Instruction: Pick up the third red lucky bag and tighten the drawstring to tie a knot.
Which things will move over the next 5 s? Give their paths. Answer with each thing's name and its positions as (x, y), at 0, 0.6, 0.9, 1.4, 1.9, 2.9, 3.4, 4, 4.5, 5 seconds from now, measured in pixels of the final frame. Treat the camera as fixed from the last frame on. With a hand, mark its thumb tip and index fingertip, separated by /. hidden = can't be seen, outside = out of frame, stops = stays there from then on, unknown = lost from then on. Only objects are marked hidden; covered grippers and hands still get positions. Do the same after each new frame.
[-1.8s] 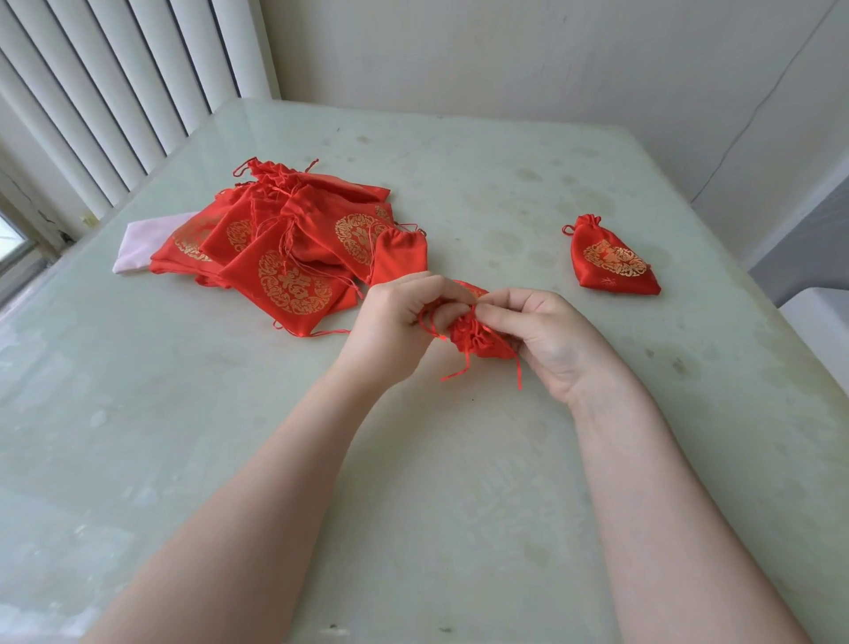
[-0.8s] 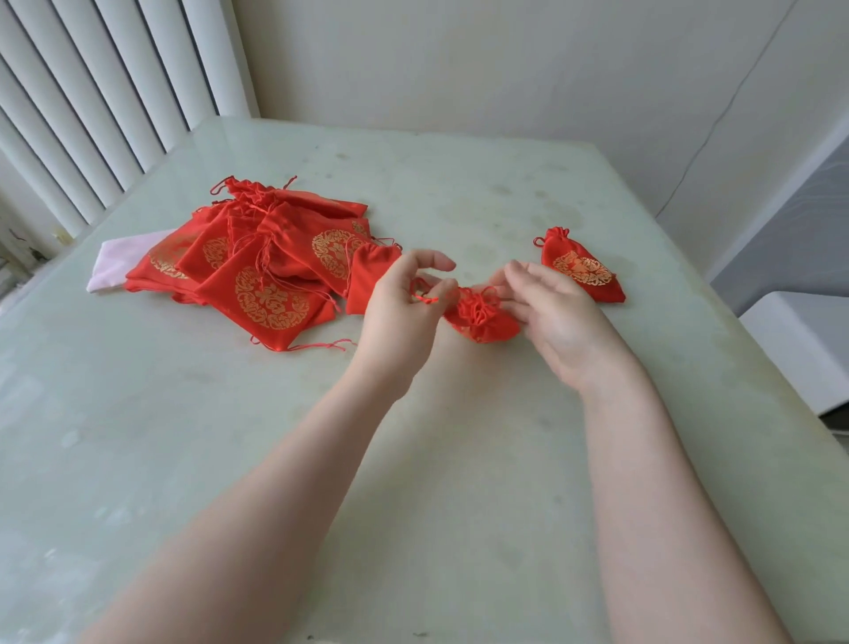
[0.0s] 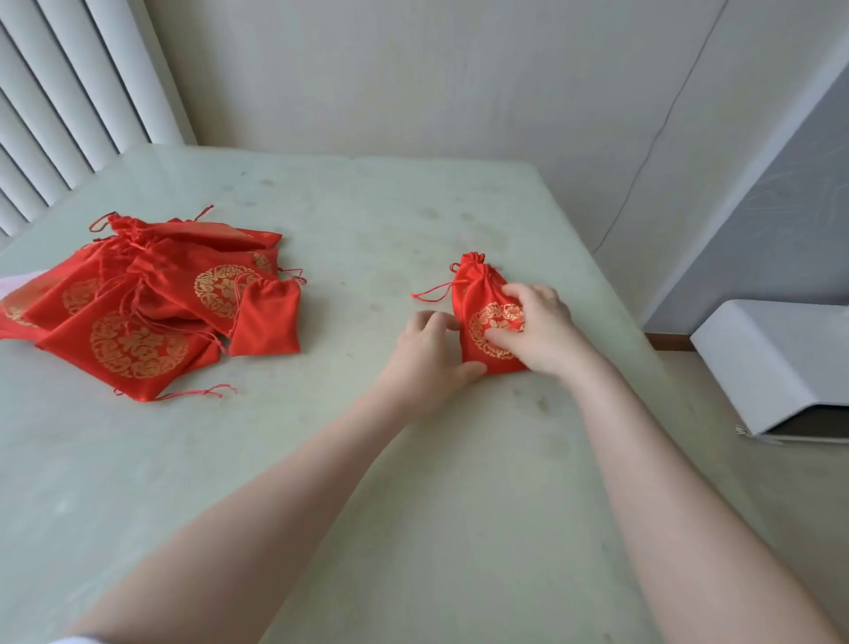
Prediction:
small plain red drawstring pouch: (267, 317) (254, 316) (271, 316) (298, 305) (316, 389) (358, 389) (303, 412) (307, 413) (287, 436) (295, 434)
left hand: (478, 361)/(457, 315) (300, 319)/(313, 300) (243, 332)/(240, 294) (263, 298)/(245, 251) (288, 327)/(299, 348) (271, 318)/(258, 345) (271, 299)/(281, 334) (311, 338)/(307, 361) (311, 339)/(298, 384) (307, 337)/(304, 386)
right hand: (484, 328)/(506, 277) (381, 337)/(394, 292) (291, 344)/(305, 317) (314, 294)/(294, 284) (293, 320)/(290, 338) (424, 303)/(415, 309) (289, 346)/(274, 345) (357, 300)/(322, 315) (331, 291)/(287, 314) (292, 327)/(295, 289)

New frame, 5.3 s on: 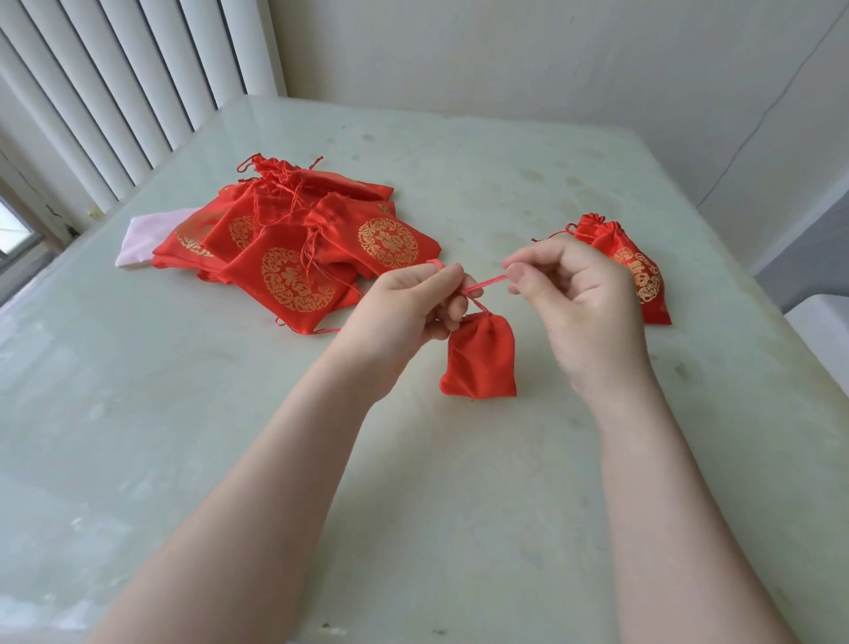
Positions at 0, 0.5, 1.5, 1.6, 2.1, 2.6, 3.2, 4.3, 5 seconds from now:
small plain red drawstring pouch: (480, 357) (474, 345) (452, 359) (448, 343) (460, 327) (467, 334) (457, 354) (479, 358) (455, 372)
left hand: (459, 268)/(480, 298) (472, 279)/(476, 290) (469, 272)/(464, 278) (470, 279)/(476, 278) (445, 257)/(465, 277) (420, 238)/(436, 280) (437, 241)/(477, 255) (489, 288)/(485, 303) (488, 302)/(498, 320)
right hand: (503, 267)/(503, 265) (471, 309)/(464, 296) (461, 296)/(462, 296) (472, 288)/(478, 290) (553, 240)/(578, 286) (540, 252)/(529, 249) (445, 305)/(448, 301) (502, 262)/(500, 272) (490, 270)/(482, 243)

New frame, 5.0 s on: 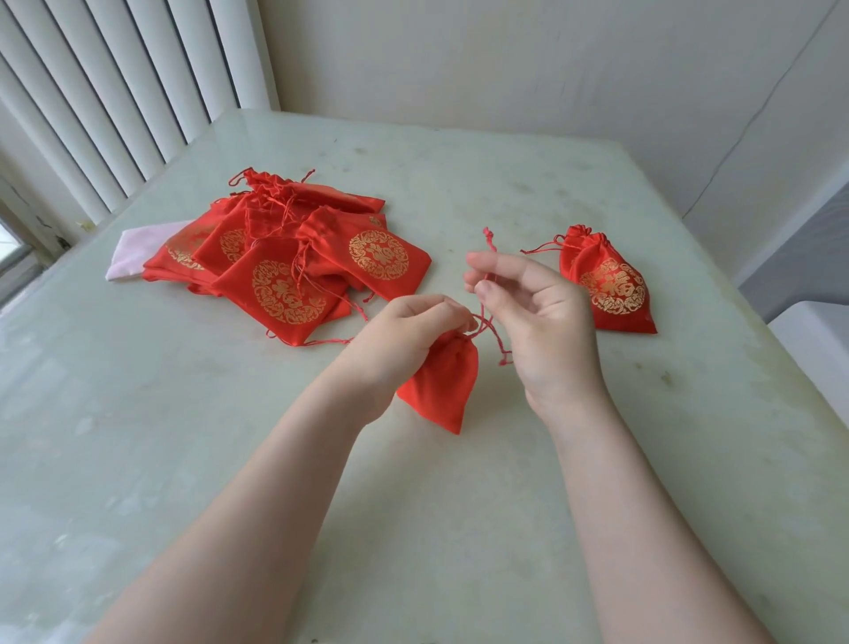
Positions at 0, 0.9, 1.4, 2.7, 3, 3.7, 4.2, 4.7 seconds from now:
small plain red drawstring pouch: (443, 382) (453, 360) (452, 369) (449, 357) (453, 353) (455, 356) (473, 343) (495, 362)
left hand: (476, 313)/(485, 331) (457, 289)/(463, 323) (459, 287)/(460, 318) (458, 298)/(460, 309) (466, 300)/(457, 305) (480, 298)/(464, 304) (444, 293)/(439, 298) (463, 288)/(468, 309)
right hand: (477, 282)/(468, 256) (465, 289)/(454, 270) (450, 307)/(442, 281) (466, 306)/(455, 299) (470, 304)/(462, 311) (476, 295)/(480, 304) (509, 304)/(531, 283) (539, 290)/(568, 278)

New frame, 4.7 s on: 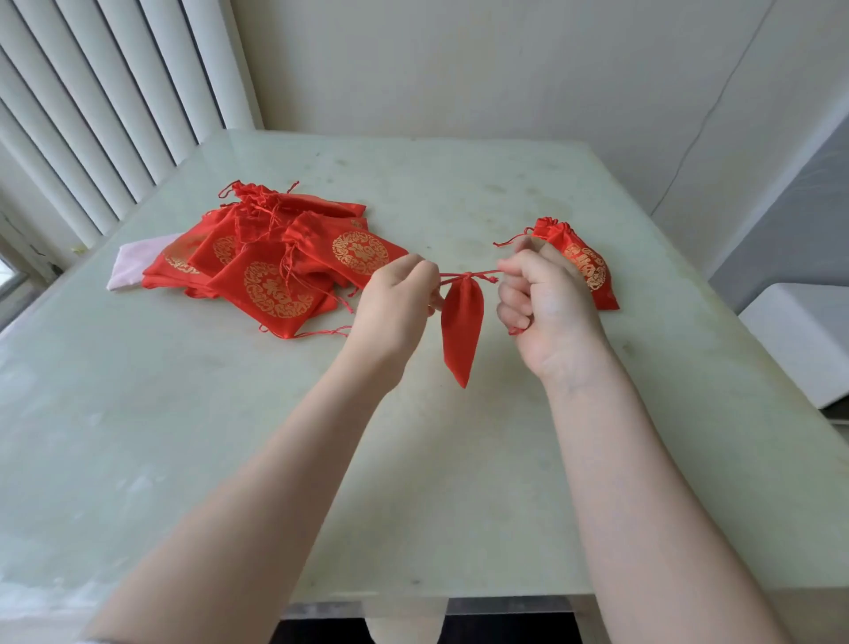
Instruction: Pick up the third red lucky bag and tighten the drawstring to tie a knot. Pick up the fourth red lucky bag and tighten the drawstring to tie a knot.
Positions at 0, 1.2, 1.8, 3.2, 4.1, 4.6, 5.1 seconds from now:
small plain red drawstring pouch: (462, 329) (576, 286) (562, 278) stops
red satin drawstring bag with gold emblem: (349, 248) (349, 248) (351, 251) (456, 287) (438, 183) (439, 292) (437, 274)
left hand: (433, 270)/(438, 288) (544, 299)/(560, 287) (353, 285)/(338, 256) (368, 202)/(368, 241) (333, 97)/(348, 119) (412, 224)/(416, 255) (447, 282)/(454, 290)
right hand: (502, 270)/(524, 255) (569, 292)/(552, 266) (438, 295)/(414, 275) (521, 208)/(496, 235) (574, 87)/(535, 72) (410, 305)/(411, 317) (466, 252)/(452, 271)

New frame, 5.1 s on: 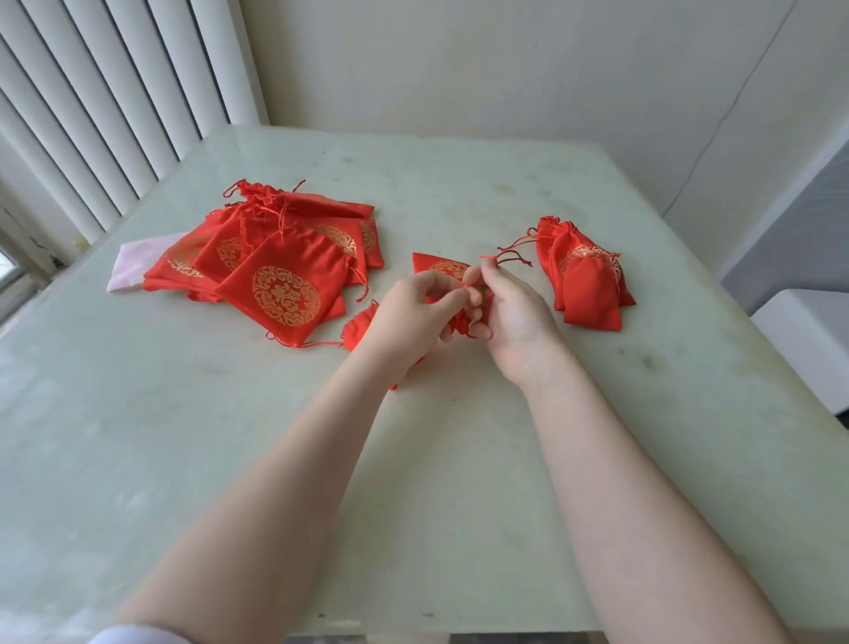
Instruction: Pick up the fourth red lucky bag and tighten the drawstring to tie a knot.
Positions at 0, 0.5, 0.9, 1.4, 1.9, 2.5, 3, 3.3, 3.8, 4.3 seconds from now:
red satin drawstring bag with gold emblem: (450, 281) (445, 288) (427, 293) (428, 297) (437, 302) (432, 304) (439, 306) (439, 303) (450, 310) (459, 311)
left hand: (461, 292)/(468, 300) (422, 260)/(424, 268) (432, 295)/(432, 303) (454, 325)/(466, 346) (443, 303)/(449, 326) (437, 311)/(447, 319) (436, 310)/(445, 311) (443, 308)/(451, 311) (427, 297)/(446, 311) (418, 285)/(430, 306)
right hand: (481, 260)/(466, 280) (505, 272)/(483, 293) (504, 269)/(480, 291) (448, 285)/(433, 285) (458, 321)/(443, 316) (455, 321)/(455, 326) (456, 329)/(437, 329) (454, 305)/(433, 315) (472, 294)/(465, 301) (483, 290)/(480, 305)

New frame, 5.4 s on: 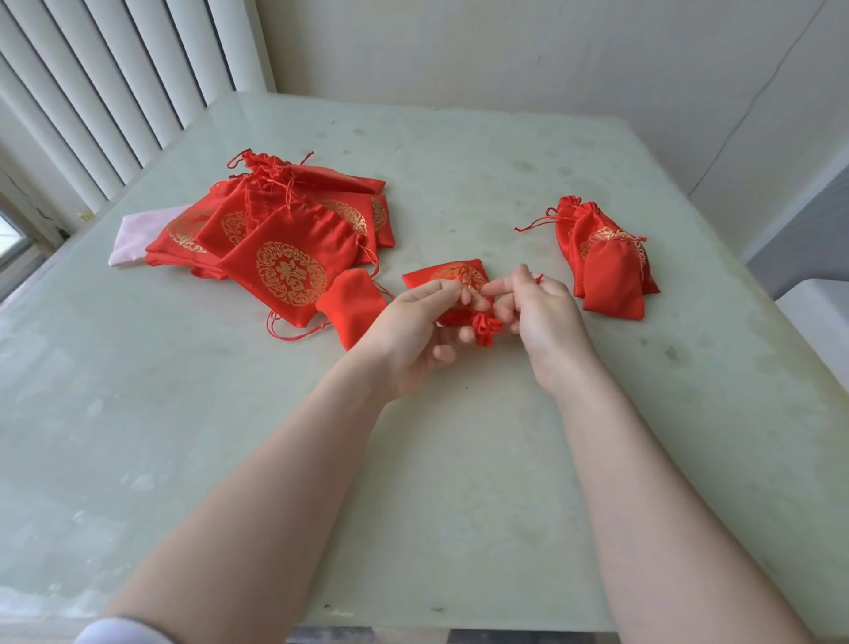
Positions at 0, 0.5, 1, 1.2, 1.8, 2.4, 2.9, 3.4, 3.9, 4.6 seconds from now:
red satin drawstring bag with gold emblem: (455, 285) (479, 305) (482, 307) (467, 290) (457, 276) (472, 270) (493, 279) (497, 276) (527, 255) (484, 292)
left hand: (461, 286)/(465, 299) (473, 316)/(473, 335) (475, 308)/(482, 332) (468, 299)/(474, 321) (462, 295)/(461, 312) (465, 311)/(462, 302) (442, 308)/(452, 291) (467, 302)/(469, 298) (453, 285)/(455, 290) (438, 274)/(444, 286)
right hand: (518, 264)/(482, 292) (489, 265)/(479, 262) (485, 277)/(487, 250) (475, 304)/(464, 270) (459, 322)/(467, 302) (474, 303)/(467, 295) (470, 304)/(456, 318) (478, 298)/(476, 306) (494, 297)/(492, 285) (489, 289)/(485, 277)

